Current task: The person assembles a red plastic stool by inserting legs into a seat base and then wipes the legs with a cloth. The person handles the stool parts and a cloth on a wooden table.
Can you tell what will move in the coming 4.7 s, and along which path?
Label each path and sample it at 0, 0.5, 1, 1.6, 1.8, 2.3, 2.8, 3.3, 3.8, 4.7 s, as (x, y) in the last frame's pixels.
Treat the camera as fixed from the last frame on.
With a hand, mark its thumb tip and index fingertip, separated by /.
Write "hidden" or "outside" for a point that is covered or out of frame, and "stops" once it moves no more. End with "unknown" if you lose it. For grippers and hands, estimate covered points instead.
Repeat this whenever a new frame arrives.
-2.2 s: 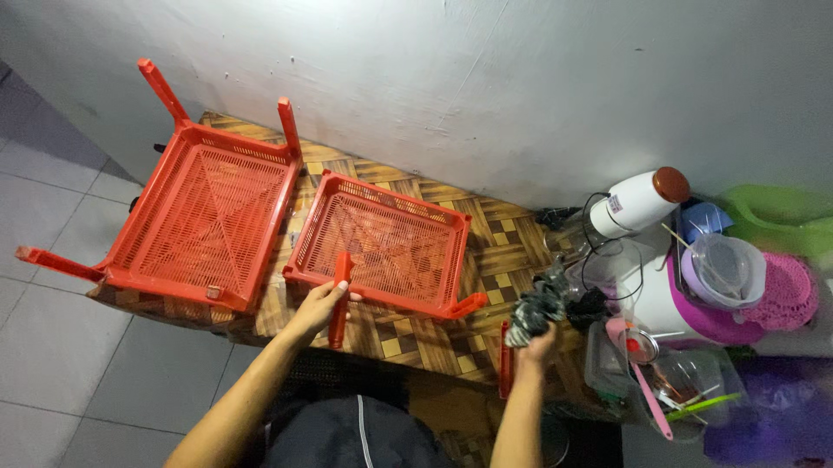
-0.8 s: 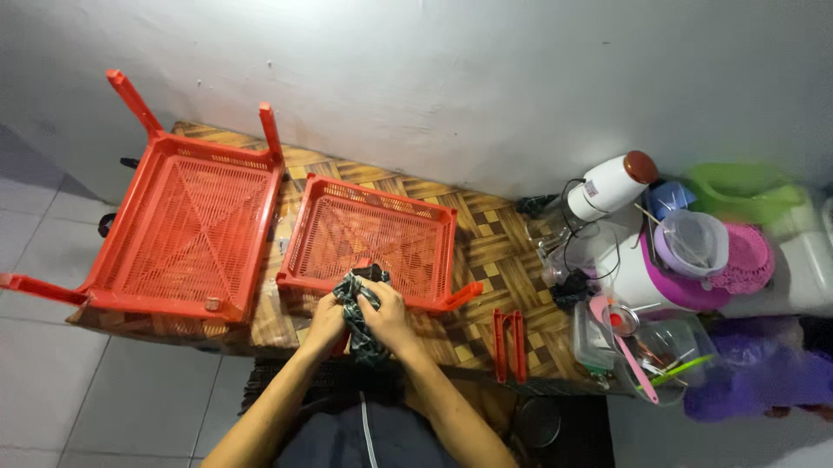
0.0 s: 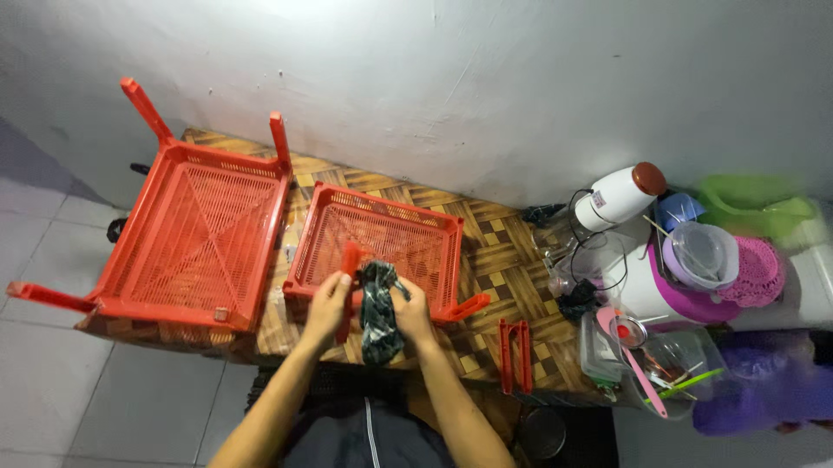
red plastic leg: (346, 292) (334, 277) (344, 265) (353, 262) (353, 260) (353, 262) (346, 271) (348, 275) (355, 273) (343, 279)
dark patterned cloth: (379, 312) (354, 336) (367, 334) (364, 338) (368, 337) (383, 319) (396, 320) (370, 311) (382, 313) (390, 310)
left hand: (348, 275)/(357, 280) (333, 265)/(344, 272) (330, 255)/(346, 257) (352, 257)/(358, 264) (348, 256)/(355, 257) (354, 254)/(351, 252) (337, 252)/(340, 234) (343, 259)/(348, 244) (354, 260)/(357, 246) (337, 260)/(340, 244)
right hand: (389, 289)/(382, 285) (351, 317)/(354, 313) (380, 305)/(373, 299) (365, 306)/(360, 309) (377, 301)/(374, 309) (377, 303)/(391, 304) (398, 300)/(399, 300) (363, 298)/(362, 282) (373, 300)/(370, 284) (387, 287)/(387, 281)

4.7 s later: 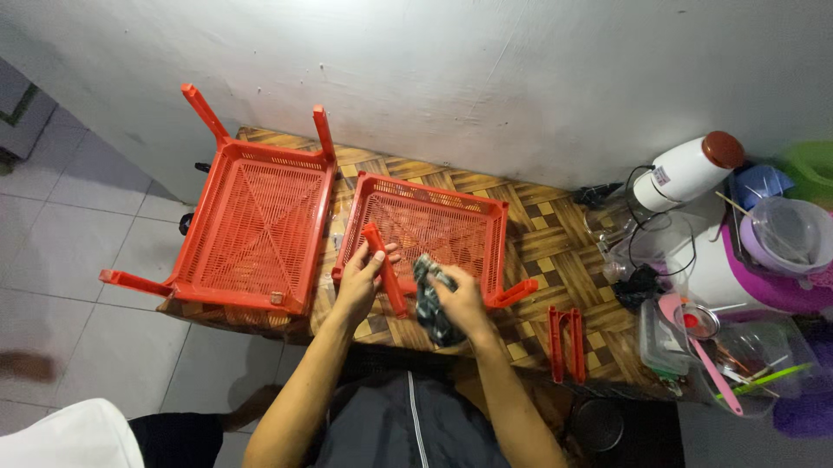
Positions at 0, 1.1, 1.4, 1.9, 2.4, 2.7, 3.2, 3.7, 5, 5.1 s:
red plastic leg: (387, 270) (378, 270) (394, 285) (386, 271) (374, 257) (386, 268) (377, 252) (380, 254) (387, 224) (387, 224)
dark patterned cloth: (433, 300) (410, 331) (423, 270) (405, 290) (418, 323) (427, 277) (395, 302) (421, 295) (403, 237) (400, 248)
left hand: (380, 252)/(383, 236) (376, 251)/(379, 236) (395, 264)/(400, 248) (387, 250)/(393, 235) (363, 238)/(369, 229) (379, 246)/(389, 237) (368, 232)/(383, 231) (374, 234)/(385, 233) (378, 200)/(399, 200) (376, 204)/(395, 200)
right hand: (429, 277)/(430, 272) (405, 308)/(400, 303) (426, 250)/(424, 240) (402, 279)/(396, 260) (422, 306)/(413, 299) (429, 254)/(428, 246) (396, 286)/(390, 274) (422, 274)/(417, 260) (397, 234)/(390, 214) (398, 252)/(390, 230)

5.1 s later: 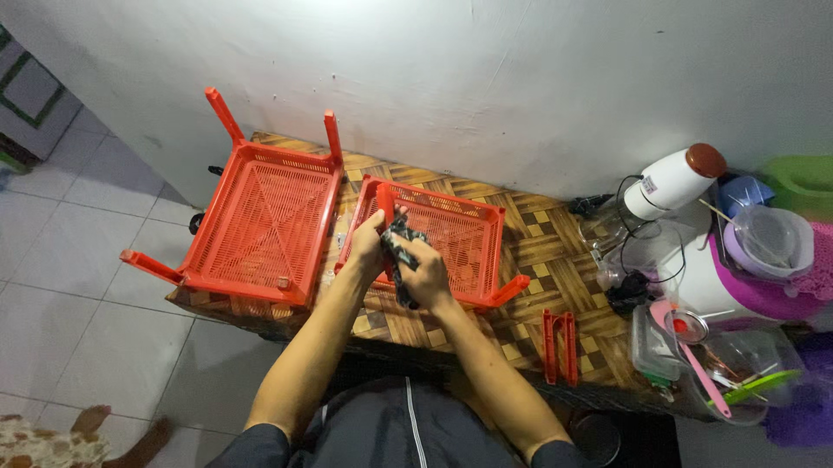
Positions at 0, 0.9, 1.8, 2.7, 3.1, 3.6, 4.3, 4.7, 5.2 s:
red plastic leg: (389, 231) (384, 242) (395, 288) (401, 276) (386, 269) (376, 264) (378, 265) (394, 258) (421, 267)
dark patterned cloth: (402, 254) (435, 285) (428, 259) (413, 279) (410, 266) (380, 287) (393, 280) (409, 322) (439, 280)
left hand: (380, 212)/(398, 208) (376, 217)/(396, 215) (399, 258)/(414, 271) (399, 252)/(414, 259) (381, 245)/(399, 250) (371, 239)/(381, 251) (373, 245)/(388, 251) (391, 239)/(402, 244) (421, 247)/(434, 254)
right hand: (400, 257)/(393, 236) (462, 262)/(461, 251) (432, 242)/(427, 231) (415, 264)/(412, 252) (411, 244)/(408, 234) (375, 269)/(372, 259) (395, 264)/(394, 254) (410, 301)/(408, 291) (439, 255)/(442, 243)

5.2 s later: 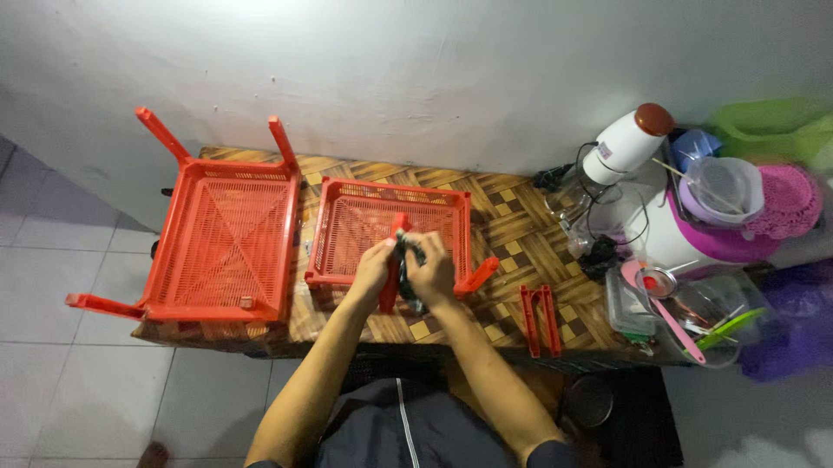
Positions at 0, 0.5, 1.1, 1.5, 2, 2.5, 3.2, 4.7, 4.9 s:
red plastic leg: (393, 263) (379, 254) (383, 253) (376, 255) (377, 256) (368, 250) (383, 266) (360, 260) (372, 262)
dark patterned cloth: (410, 273) (415, 290) (401, 273) (408, 288) (398, 270) (385, 320) (408, 260) (396, 320) (400, 272)
left hand: (391, 242)/(404, 247) (368, 235)/(384, 230) (383, 226)/(390, 242) (364, 229)/(383, 232) (374, 231)/(388, 245) (359, 227)/(370, 244) (377, 237)/(393, 252) (354, 233)/(367, 240) (365, 234)/(372, 243)
right hand: (407, 248)/(408, 235) (416, 266)/(414, 257) (395, 263)/(395, 252) (406, 266)/(405, 256) (386, 248)/(387, 238) (376, 299)/(374, 288) (402, 232)/(403, 224) (389, 297)/(384, 285) (394, 245)/(395, 238)

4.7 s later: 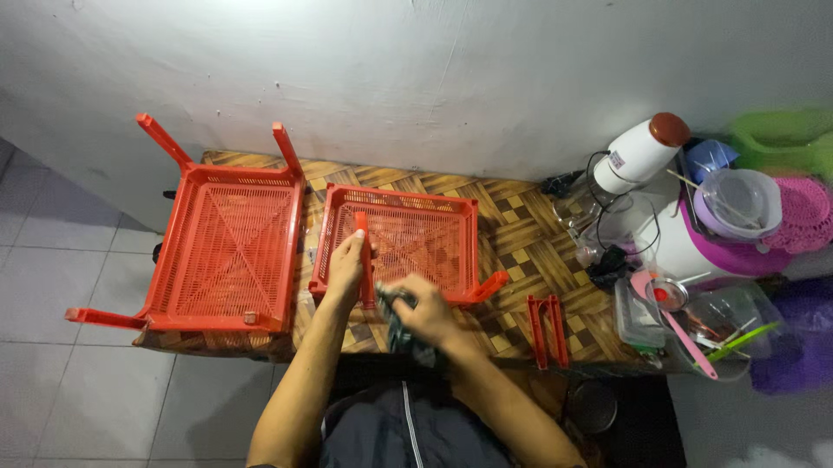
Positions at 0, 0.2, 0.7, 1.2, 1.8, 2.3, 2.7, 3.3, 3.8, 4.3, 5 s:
red plastic leg: (364, 260) (377, 263) (365, 253) (372, 252) (357, 258) (359, 275) (393, 270) (395, 271) (382, 276) (368, 274) (373, 259)
dark patterned cloth: (402, 324) (406, 274) (392, 316) (393, 285) (400, 322) (402, 316) (433, 304) (389, 312) (427, 282) (391, 284) (395, 268)
left hand: (358, 233)/(372, 239) (370, 235)/(377, 244) (357, 225)/(365, 235) (366, 221)/(373, 232) (332, 235)/(359, 243) (331, 260)/(351, 259) (355, 271)/(368, 265) (364, 279)/(369, 273) (353, 291)/(359, 284) (341, 288)/(344, 279) (350, 269)/(355, 264)
right hand: (395, 300)/(390, 288) (400, 247)/(401, 239) (382, 290)/(382, 280) (384, 263)/(381, 251) (398, 297)/(396, 287) (398, 298)/(411, 281) (431, 278)/(433, 271) (391, 291)/(390, 281) (430, 259)/(432, 250) (386, 264)/(385, 254) (394, 253)/(394, 242)

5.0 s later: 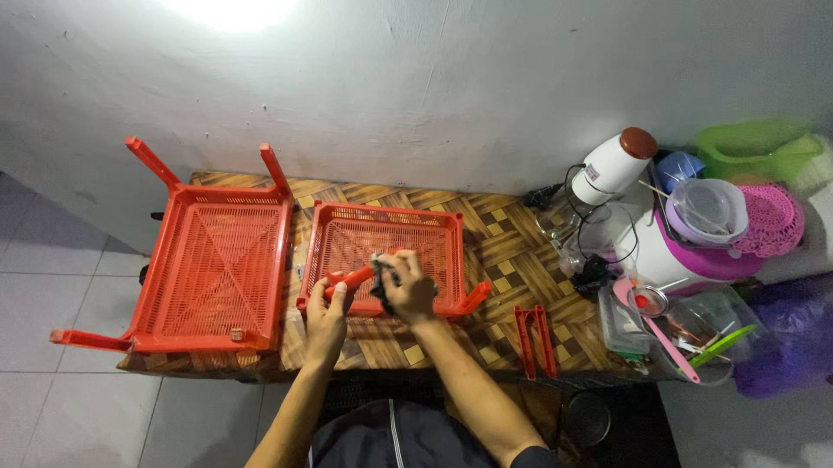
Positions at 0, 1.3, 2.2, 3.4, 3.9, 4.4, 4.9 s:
red plastic leg: (363, 274) (373, 281) (377, 285) (375, 286) (378, 285) (365, 290) (384, 283)
dark patterned cloth: (385, 283) (370, 310) (390, 301) (417, 281) (377, 314) (417, 289) (386, 334)
left hand: (341, 285)/(345, 279) (351, 296)/(353, 289) (365, 311)/(361, 289) (339, 302)/(347, 300) (355, 305)/(356, 297) (332, 305)/(335, 299) (344, 295)/(354, 293)
right hand: (384, 268)/(384, 258) (368, 295)/(368, 281) (387, 280)/(386, 271) (418, 261)/(419, 252) (369, 292)/(367, 281) (416, 262)/(418, 255) (388, 290)/(382, 290)

